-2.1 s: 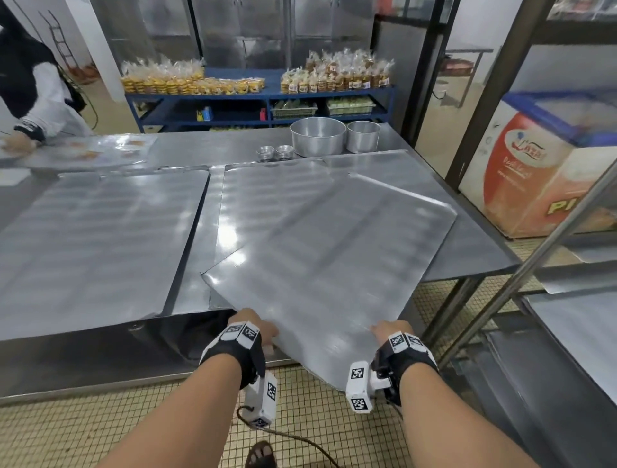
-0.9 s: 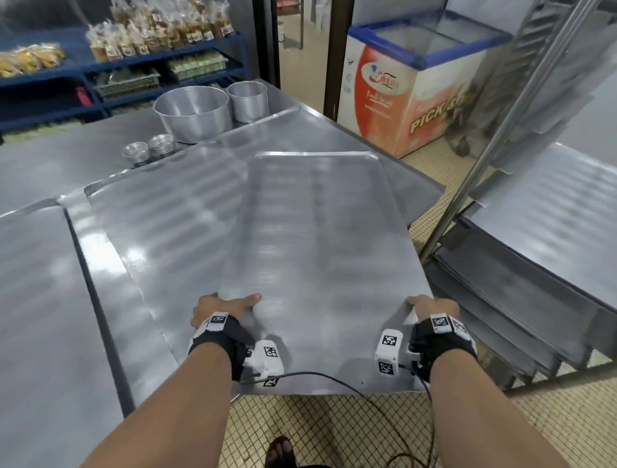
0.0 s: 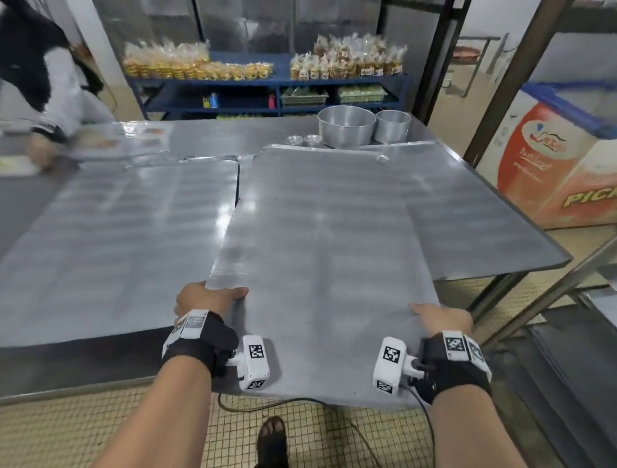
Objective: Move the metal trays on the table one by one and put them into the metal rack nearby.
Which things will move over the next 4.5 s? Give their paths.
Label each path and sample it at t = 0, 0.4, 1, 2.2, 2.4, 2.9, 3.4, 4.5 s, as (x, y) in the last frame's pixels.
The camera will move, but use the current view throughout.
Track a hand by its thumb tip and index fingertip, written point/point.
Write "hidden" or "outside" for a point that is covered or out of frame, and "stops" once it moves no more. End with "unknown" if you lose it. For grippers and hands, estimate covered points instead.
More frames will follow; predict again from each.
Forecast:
flat metal baking tray: (325, 261) (244, 276) (143, 282) (135, 230) (141, 233) (146, 234) (127, 232) (142, 267)
left hand: (249, 285)/(229, 293) (165, 316)/(144, 328) (58, 327)/(29, 341) (62, 274)/(32, 279) (68, 277)/(39, 281) (75, 270)/(52, 284) (56, 263)/(44, 274) (101, 246)/(87, 248)
right hand: (415, 307)/(423, 313) (339, 303)/(351, 312) (242, 307)/(252, 312) (211, 260)/(216, 259) (214, 260)/(224, 264) (212, 254)/(225, 261) (194, 255)/(212, 260) (165, 364)/(183, 382)

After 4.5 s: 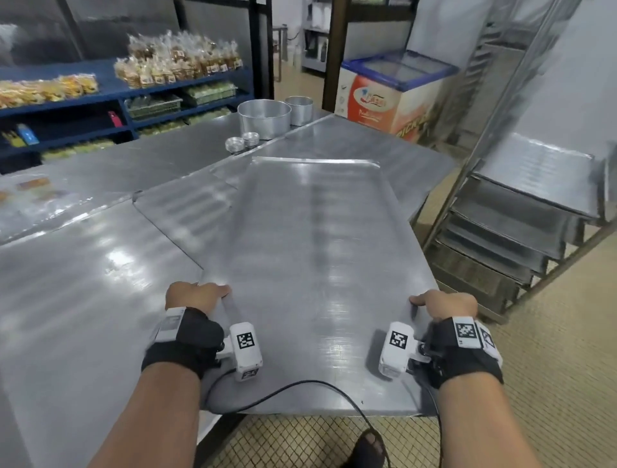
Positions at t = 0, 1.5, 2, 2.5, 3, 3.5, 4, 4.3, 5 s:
flat metal baking tray: (316, 265) (599, 218) (581, 179) (571, 163) (573, 150) (572, 142) (574, 139) (574, 139) (588, 124)
left hand: (227, 288)/(210, 299) (473, 222)/(447, 221) (473, 195)/(447, 193) (475, 184)/(453, 185) (484, 175)/(470, 177) (489, 168)/(476, 171) (491, 162)/(473, 164) (493, 160)/(477, 163) (526, 192)/(516, 175)
right hand: (415, 300)/(429, 304) outside outside outside (613, 215)/(615, 221) (603, 205)/(608, 211) (606, 197)/(614, 202) (606, 194)/(614, 201) (565, 190)/(582, 192)

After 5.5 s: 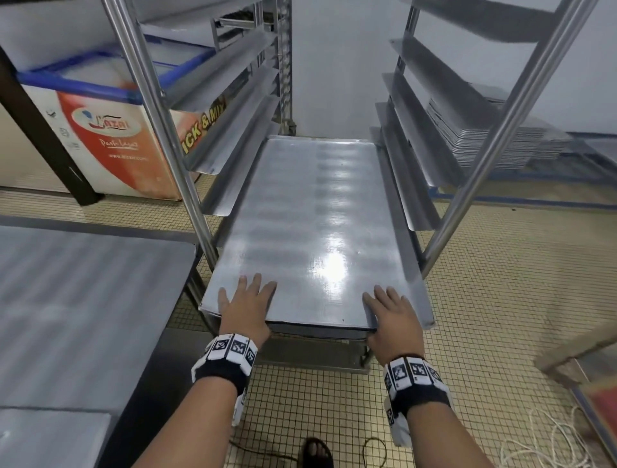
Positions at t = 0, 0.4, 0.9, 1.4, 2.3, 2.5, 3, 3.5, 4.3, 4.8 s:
flat metal baking tray: (318, 220) (326, 189) (330, 169) (328, 168) (296, 202) (296, 202) hidden hidden hidden hidden
flat metal baking tray: (50, 440) hidden hidden hidden outside outside outside outside outside outside
left hand: (256, 323)/(272, 277) (264, 284)/(280, 246) (269, 259)/(284, 225) (272, 256)/(282, 220) (61, 441)/(53, 412) outside outside outside unknown
right hand: (372, 335)/(364, 294) (369, 296)/(362, 267) (366, 268)/(360, 241) (361, 258)/(360, 229) (179, 367)/(184, 354) (108, 428)/(114, 414) outside/(35, 446) outside/(52, 410) outside outside

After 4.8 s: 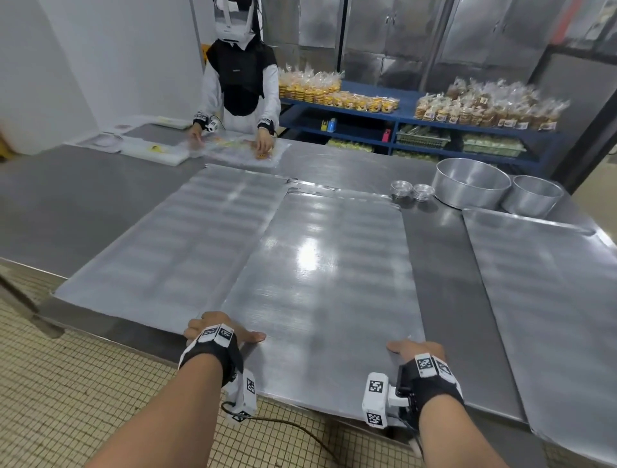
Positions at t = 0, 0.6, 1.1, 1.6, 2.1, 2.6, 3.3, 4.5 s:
flat metal baking tray: (333, 290) (324, 269) (317, 265) (325, 280) (367, 306) (379, 332) (379, 360) (367, 367)
left hand: (268, 334)/(212, 331) (262, 311)/(214, 314) (252, 308)/(216, 305) (256, 325)/(224, 321) (288, 351)/(255, 347) (297, 401)/(247, 372) (295, 411)/(263, 407) (298, 344)/(271, 348)
right hand: (385, 349)/(406, 355) (361, 329)/(400, 341) (363, 331)/(392, 338) (376, 360)/(399, 371) (430, 407)/(460, 422) (446, 437)/(483, 456) outside (448, 419)/(473, 440)

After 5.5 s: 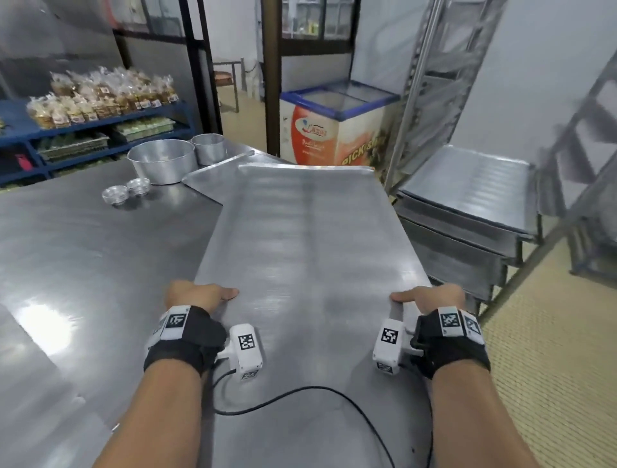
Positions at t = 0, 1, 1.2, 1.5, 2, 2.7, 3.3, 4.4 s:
flat metal baking tray: (313, 285) (481, 232) (486, 212) (493, 190) (491, 164) (478, 136) (484, 136) (495, 130)
left hand: (241, 294)/(211, 300) (377, 254)/(348, 250) (383, 242)/(358, 240) (391, 227)/(369, 225) (397, 205)/(377, 205) (411, 179)/(393, 179) (422, 175)/(406, 176) (409, 220)/(429, 203)
right hand: (394, 296)/(419, 302) (528, 320)/(556, 334) (531, 304)/(554, 315) (533, 277)/(552, 287) (526, 248)/(542, 255) (522, 217)/(540, 227) (522, 202)/(534, 212) (478, 246)/(487, 219)

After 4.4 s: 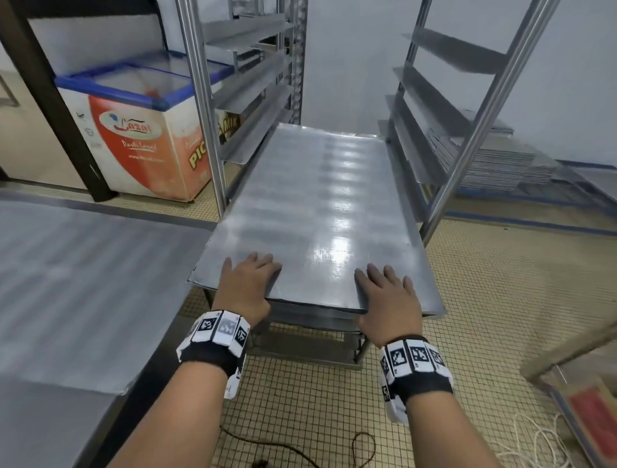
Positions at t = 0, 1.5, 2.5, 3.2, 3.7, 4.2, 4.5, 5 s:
flat metal baking tray: (326, 207) (349, 115) (242, 150) (242, 150) (242, 150) (242, 150) (242, 150) hidden
flat metal baking tray: (77, 285) (77, 285) (77, 285) (72, 289) (76, 316) (77, 337) (78, 337) (61, 375)
left hand: (258, 298)/(280, 260) (285, 213)/(299, 190) (256, 237)/(247, 225) (134, 345)/(99, 348) (125, 404)/(69, 406) (117, 403)/(78, 435) (116, 396)/outside (96, 463)/outside
right hand: (356, 313)/(356, 267) (355, 222)/(357, 192) (303, 234)/(308, 209) (192, 285)/(188, 275) (183, 283)/(184, 255) (183, 303)/(202, 255) (183, 303)/(207, 259) (177, 334)/(200, 283)

